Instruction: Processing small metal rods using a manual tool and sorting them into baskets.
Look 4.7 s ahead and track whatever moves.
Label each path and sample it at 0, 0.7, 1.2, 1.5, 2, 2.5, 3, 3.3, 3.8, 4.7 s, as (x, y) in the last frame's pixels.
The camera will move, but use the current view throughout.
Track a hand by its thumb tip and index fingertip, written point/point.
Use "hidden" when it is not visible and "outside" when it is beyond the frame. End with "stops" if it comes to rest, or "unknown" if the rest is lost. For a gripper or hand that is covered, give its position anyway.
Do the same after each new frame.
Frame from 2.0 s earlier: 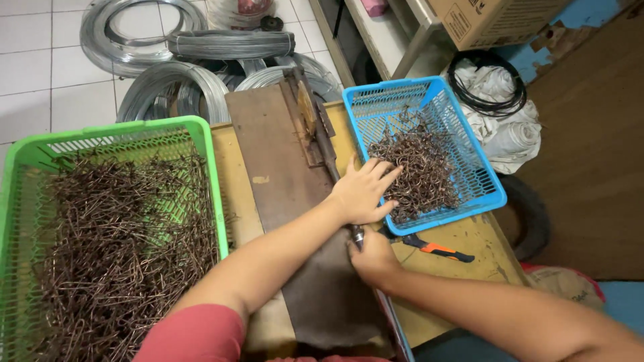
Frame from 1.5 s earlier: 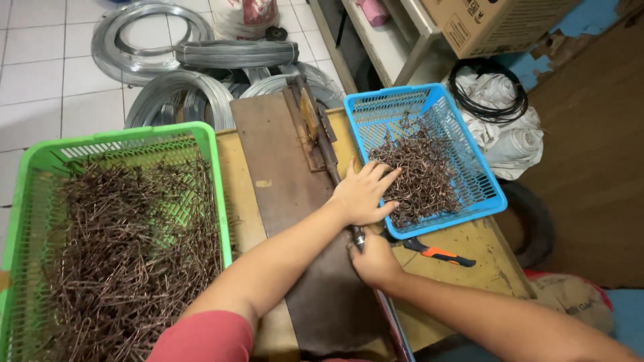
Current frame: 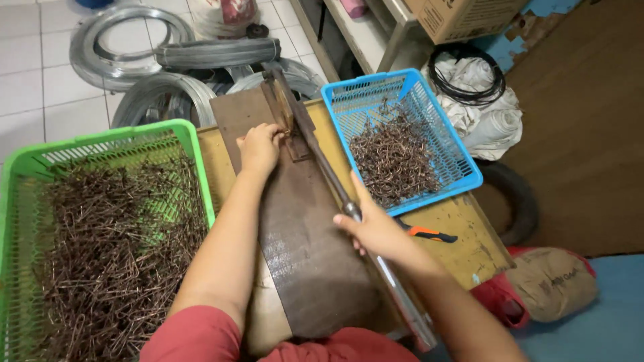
long metal press lever: (350, 208) (344, 219) (341, 221) (338, 219) (342, 222) (344, 214) (347, 214) (347, 214) (343, 220) (348, 196)
small bent copper rod: hidden hidden hidden hidden hidden hidden hidden (173, 194) (215, 173) (271, 126)
left hand: (281, 135)/(283, 134) (286, 129)/(282, 127) (340, 214)/(342, 209) (359, 168)/(352, 145) (356, 201)/(352, 172) (155, 205)/(147, 193) (180, 202)/(178, 198) (169, 194)/(168, 188) (204, 179)/(211, 172) (264, 128)/(268, 125)
right hand: (338, 221)/(354, 176) (330, 227)/(341, 187) (326, 225)/(333, 200) (325, 225)/(332, 202) (326, 228)/(333, 205) (330, 222)/(328, 208) (332, 220)/(329, 207) (332, 220)/(332, 206) (329, 225)/(337, 193) (335, 208)/(337, 169)

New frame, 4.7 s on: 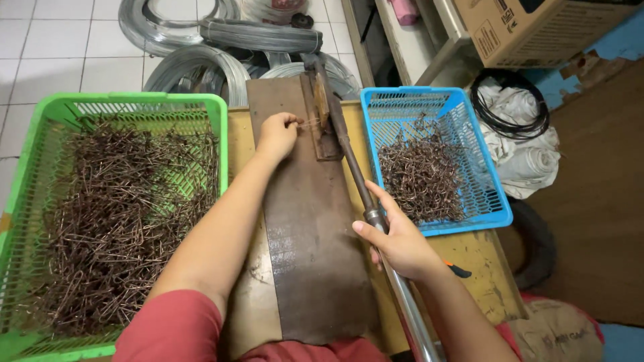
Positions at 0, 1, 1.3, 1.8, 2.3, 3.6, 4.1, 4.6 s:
long metal press lever: (373, 216) (364, 230) (365, 230) (359, 231) (357, 229) (354, 234) stops
small bent copper rod: (303, 123) (317, 125) stops
left hand: (295, 123)/(300, 121) (314, 126)/(312, 109) (310, 129)/(309, 128) (314, 128)/(314, 127) (365, 157)/(373, 125) (390, 210)/(405, 183) (390, 208)/(407, 174) (307, 145)/(300, 123)
right hand: (357, 226)/(367, 185) (350, 236)/(363, 199) (353, 235)/(362, 201) (346, 234)/(357, 202) (343, 233)/(354, 201) (342, 236)/(350, 244) (343, 231)/(348, 232) (341, 241)/(345, 242)

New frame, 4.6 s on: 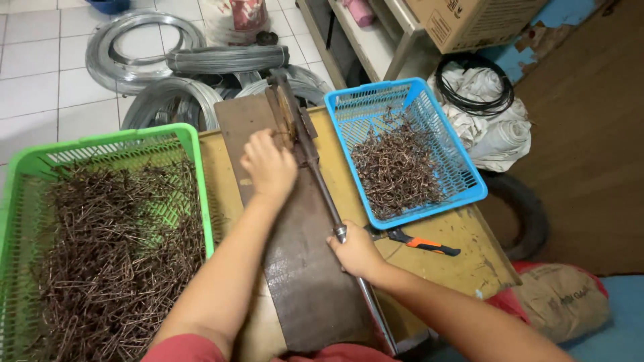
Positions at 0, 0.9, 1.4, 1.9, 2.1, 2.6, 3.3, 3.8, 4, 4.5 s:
long metal press lever: (339, 230) (353, 204) (346, 229) (343, 228) (342, 228) (339, 220) (344, 224) stops
small bent copper rod: (285, 132) (300, 154) (299, 143) hidden hidden hidden hidden hidden hidden hidden
left hand: (283, 153)/(272, 133) (295, 149)/(298, 148) (292, 140)/(294, 135) (335, 185)/(331, 184) (382, 202)/(381, 201) (396, 186)/(398, 161) (157, 181)/(148, 166) (200, 201)/(181, 208) (196, 201)/(190, 203) (169, 191)/(171, 189)
right hand: (330, 240)/(335, 241) (344, 206)/(350, 182) (333, 232)/(342, 209) (329, 232)/(333, 218) (328, 232)/(333, 220) (336, 238)/(333, 242) (332, 231)/(339, 196) (336, 228)/(343, 199) stops

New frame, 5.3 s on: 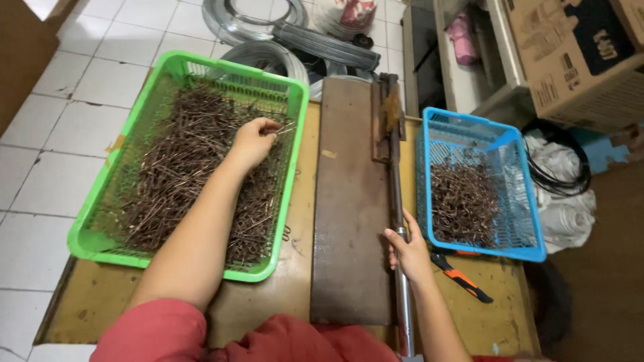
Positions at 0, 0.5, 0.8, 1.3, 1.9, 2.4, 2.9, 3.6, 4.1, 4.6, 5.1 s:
long metal press lever: (401, 232) (399, 231) (414, 222) (438, 195) (441, 193) (441, 196) (435, 203) (415, 223) (414, 227) stops
small bent copper rod: (283, 130) (354, 136) (373, 136) (377, 134) (380, 134) (379, 126) (389, 128) stops
left hand: (278, 135)/(281, 126) (333, 142)/(336, 135) (353, 138)/(356, 134) (360, 137)/(363, 132) (363, 138)/(362, 134) (362, 130)/(362, 126) (376, 131)/(379, 129) (384, 129)/(380, 123) (375, 130)/(371, 127) (381, 130)/(378, 125) (375, 125)/(368, 114)
right hand: (387, 231)/(402, 209) (385, 231)/(401, 208) (408, 221)/(414, 202) (434, 197)/(431, 180) (441, 193)/(433, 177) (443, 198)/(435, 180) (435, 207)/(429, 187) (408, 227)/(413, 202) (404, 228)/(413, 204) stops

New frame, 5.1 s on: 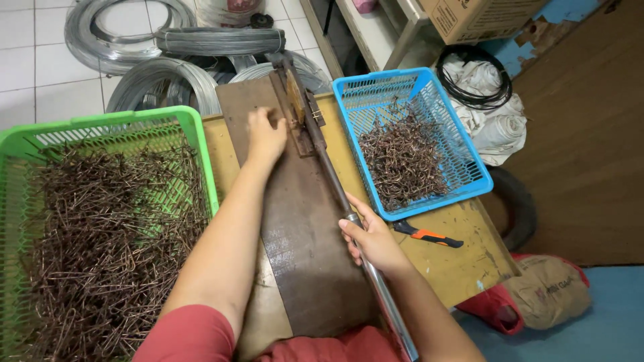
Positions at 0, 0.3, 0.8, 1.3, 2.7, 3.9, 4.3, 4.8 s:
left hand: (284, 120)/(272, 111) (374, 166)/(377, 135) (379, 180)/(377, 155) (375, 185)/(377, 158) (372, 185)/(377, 153) (373, 183)/(376, 152) (372, 175)/(375, 142) (295, 131)/(284, 110)
right hand: (342, 224)/(345, 193) (337, 221)/(344, 197) (324, 222)/(333, 229) (328, 221)/(336, 223) (333, 213)/(339, 217) (331, 220)/(335, 228) stops

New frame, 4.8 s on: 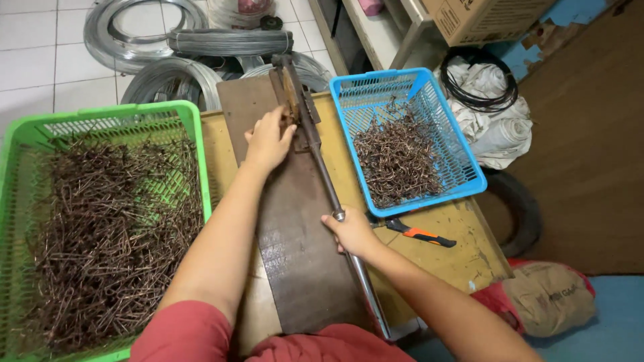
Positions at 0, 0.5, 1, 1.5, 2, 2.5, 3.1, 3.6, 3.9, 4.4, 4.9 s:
long metal press lever: (338, 214) (338, 217) (347, 194) (345, 211) (338, 217) (338, 214) (337, 217) (338, 223) (338, 215) (341, 206) (340, 208)
small bent copper rod: (289, 119) (287, 119) (286, 125) (291, 122) (284, 120) (300, 142) hidden hidden hidden hidden hidden
left hand: (294, 128)/(284, 108) (284, 120)/(284, 117) (284, 125)/(286, 125) (279, 115)/(278, 115) (278, 109)/(277, 110) (299, 124)/(303, 126) (387, 171)/(382, 153) (359, 183)/(364, 164) (276, 184)/(283, 174) (162, 177)/(158, 164) (194, 177)/(197, 173)
right hand: (324, 218)/(329, 226) (322, 221)/(326, 226) (337, 192)/(332, 201) (329, 211)/(331, 218) (323, 215)/(326, 223) (324, 212)/(328, 224) (323, 220)/(327, 233) (325, 225)/(327, 235) (322, 215)/(331, 228) (327, 207)/(341, 218) (326, 205)/(339, 222)

